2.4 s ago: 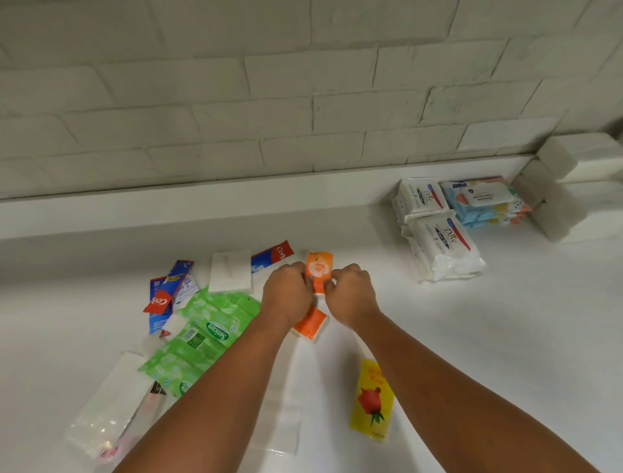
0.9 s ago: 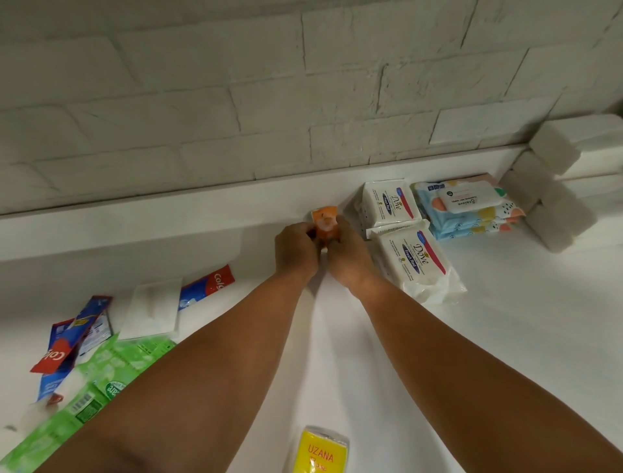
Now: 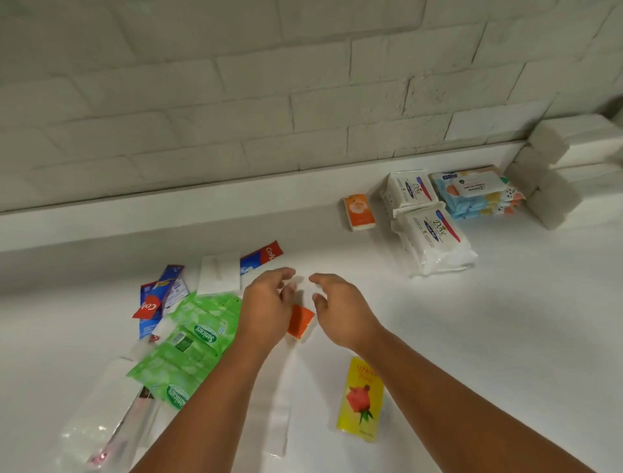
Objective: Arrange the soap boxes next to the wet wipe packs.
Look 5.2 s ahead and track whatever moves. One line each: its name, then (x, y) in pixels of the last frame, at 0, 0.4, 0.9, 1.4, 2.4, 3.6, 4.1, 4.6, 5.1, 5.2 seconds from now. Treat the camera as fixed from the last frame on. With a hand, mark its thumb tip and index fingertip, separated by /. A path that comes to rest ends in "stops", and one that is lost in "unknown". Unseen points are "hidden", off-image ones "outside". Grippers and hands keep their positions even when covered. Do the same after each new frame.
orange soap pack: (301, 322) (286, 314) (297, 313) (342, 254) (357, 206) stops
yellow rose soap pack: (361, 398) (361, 398) (361, 398) (361, 398) (361, 398) (361, 398) (364, 388) (374, 376) (368, 277) (366, 257)
left hand: (288, 284)/(292, 271) (266, 319)/(261, 295) (275, 307)/(279, 280) (329, 268)/(331, 261) (349, 214)/(354, 219) (352, 339)/(348, 321) (351, 423)/(353, 397) (371, 397)/(366, 388) (361, 293)/(355, 283) (360, 271)/(353, 262)
right hand: (316, 292)/(311, 273) (295, 322)/(301, 299) (307, 319)/(304, 316) (353, 268)/(343, 265) (372, 226)/(361, 216) (375, 341)/(375, 311) (382, 435)/(372, 409) (374, 390)/(367, 384) (386, 297)/(369, 284) (384, 276)/(371, 262)

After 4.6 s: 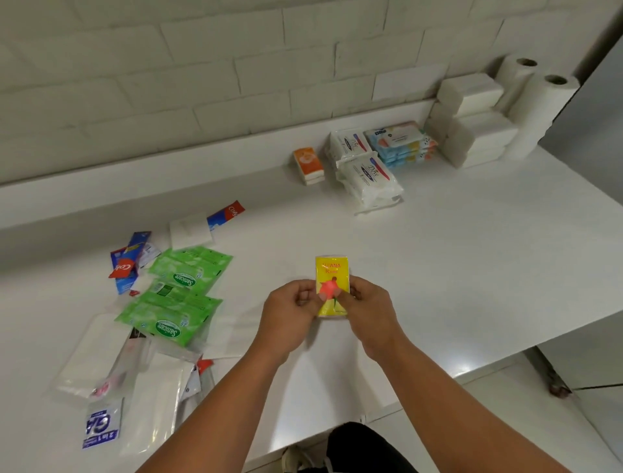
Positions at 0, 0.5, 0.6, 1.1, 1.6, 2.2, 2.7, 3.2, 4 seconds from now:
yellow rose soap pack: (332, 286) (321, 217) (318, 201) (311, 152) (306, 155) stops
left hand: (329, 290)/(325, 287) (315, 226)/(310, 220) (313, 210)/(306, 204) (312, 150)/(303, 157) (305, 158)/(301, 161) (343, 173)/(339, 166) (367, 169)/(338, 159) (363, 169)/(346, 160) (363, 170)/(343, 160)
right hand: (330, 283)/(325, 281) (335, 226)/(321, 218) (332, 210)/(321, 202) (320, 164)/(312, 166) (312, 159)/(308, 161) (375, 141)/(368, 135) (381, 155)/(378, 163) (369, 153)/(358, 148) (366, 148)/(358, 147)

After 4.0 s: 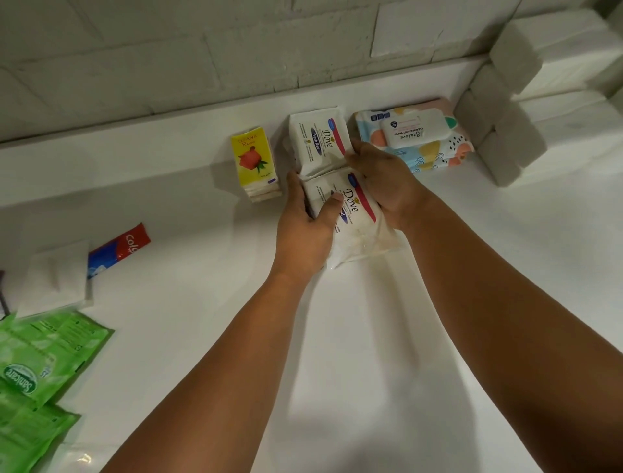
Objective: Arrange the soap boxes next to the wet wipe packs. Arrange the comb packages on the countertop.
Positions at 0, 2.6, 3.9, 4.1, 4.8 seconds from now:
blue patterned wet wipes pack: (415, 133) (427, 130) (414, 134) stops
green Sanicare wipes pack: (27, 434) (27, 434) (27, 434) (7, 436) outside
left hand: (338, 194)/(309, 169) (426, 124)/(416, 129) outside outside outside
right hand: (347, 154)/(336, 146) (457, 141)/(457, 133) outside/(6, 409) outside outside

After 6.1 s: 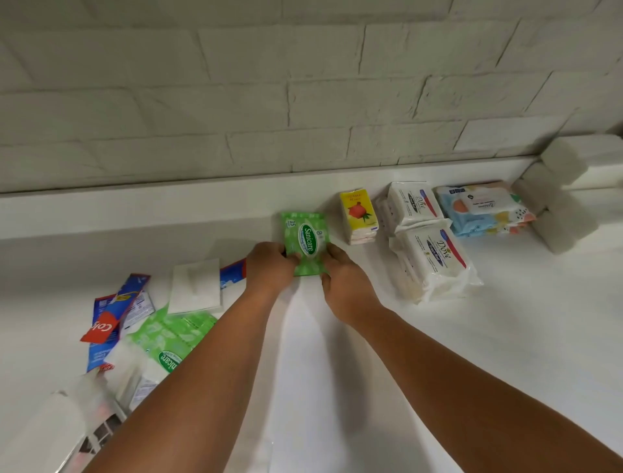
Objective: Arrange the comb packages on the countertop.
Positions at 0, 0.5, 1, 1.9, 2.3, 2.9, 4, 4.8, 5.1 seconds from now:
green Sanicare wipes pack: (173, 336) (173, 336) (173, 336) (168, 348) (169, 357) (197, 342) (304, 232) (310, 234) (310, 234)
left hand: (302, 253)/(293, 265) (298, 249)/(293, 260) (273, 272)/(271, 257) (146, 372)/(154, 336) (151, 359)/(160, 342) (171, 321)/(168, 298) (292, 241)/(292, 250) (294, 238)/(285, 236) (247, 244)/(243, 236)
right hand: (326, 276)/(317, 253) (327, 268)/(322, 243) (297, 275)/(298, 254) (176, 387)/(185, 345) (178, 376)/(178, 354) (234, 328)/(225, 321) (332, 248)/(332, 262) (336, 247)/(335, 254) (317, 253)/(314, 251)

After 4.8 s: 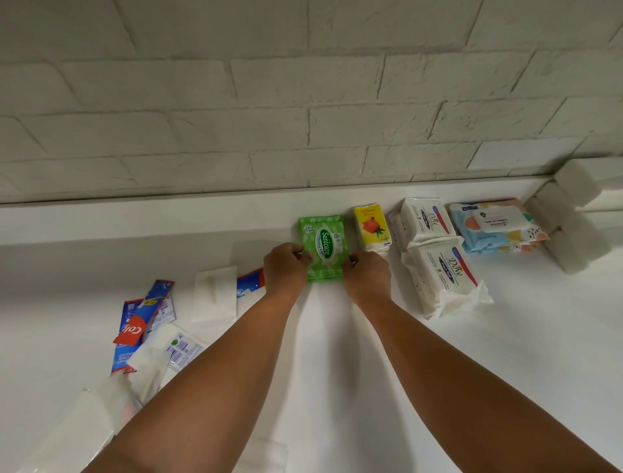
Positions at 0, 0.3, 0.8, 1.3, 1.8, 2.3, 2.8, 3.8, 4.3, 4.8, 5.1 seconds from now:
clear comb package with black label: (138, 461) (138, 461) (138, 461) (138, 461) (141, 461) (144, 461) (170, 414) (257, 274) (277, 270) stops
red and blue Colgate sachet: (250, 282) (250, 282) (256, 282) (259, 347) (264, 389) stops
red and blue Colgate sachet: (144, 312) (144, 312) (148, 316) (166, 341) (174, 348) stops
flat white square packet: (215, 294) (215, 294) (219, 298) (234, 359) (232, 389) (246, 382) stops
left hand: (308, 251)/(300, 248) (264, 256)/(261, 248) (226, 312)/(210, 281) (219, 391)/(230, 342) (174, 415)/(193, 384) (138, 451)/(160, 419) (156, 403)/(164, 376) (268, 302)/(264, 317) (280, 288)/(261, 299) (280, 287)/(268, 299) (282, 286)/(267, 299)
right hand: (349, 261)/(348, 268) (331, 267)/(328, 265) (246, 316)/(243, 294) (239, 386)/(245, 352) (194, 456)/(211, 421) outside/(178, 458) (203, 441)/(200, 461) (267, 328)/(268, 332) (287, 310)/(288, 299) (288, 304)/(286, 293) (291, 302)/(289, 292)

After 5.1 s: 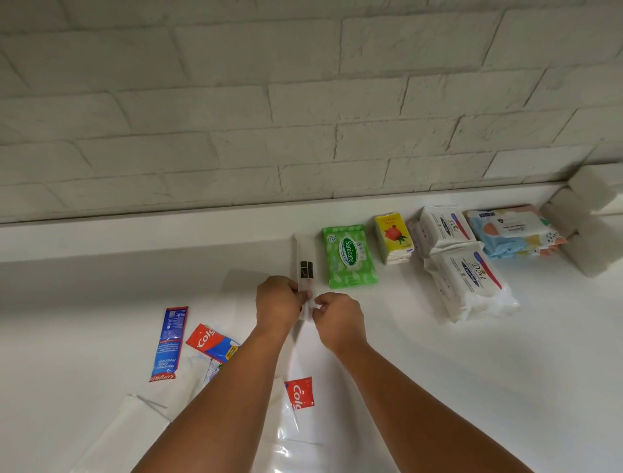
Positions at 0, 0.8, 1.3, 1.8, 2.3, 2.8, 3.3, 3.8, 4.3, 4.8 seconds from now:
clear comb package with black label: hidden hidden hidden outside outside (288, 411) (278, 323) (289, 282) (289, 277) (289, 276)
left hand: (310, 292)/(297, 306) (267, 352)/(271, 340) outside/(201, 470) outside outside/(245, 460) (238, 418)/(253, 397) (244, 303)/(235, 281) (295, 312)/(286, 308) (288, 294)/(279, 291) (284, 295)/(282, 297)
right hand: (320, 308)/(317, 298) (290, 371)/(293, 351) outside outside outside (332, 430)/(317, 436) (322, 359)/(325, 365) (295, 327)/(306, 331) (308, 322)/(310, 300) (309, 318)/(309, 304)

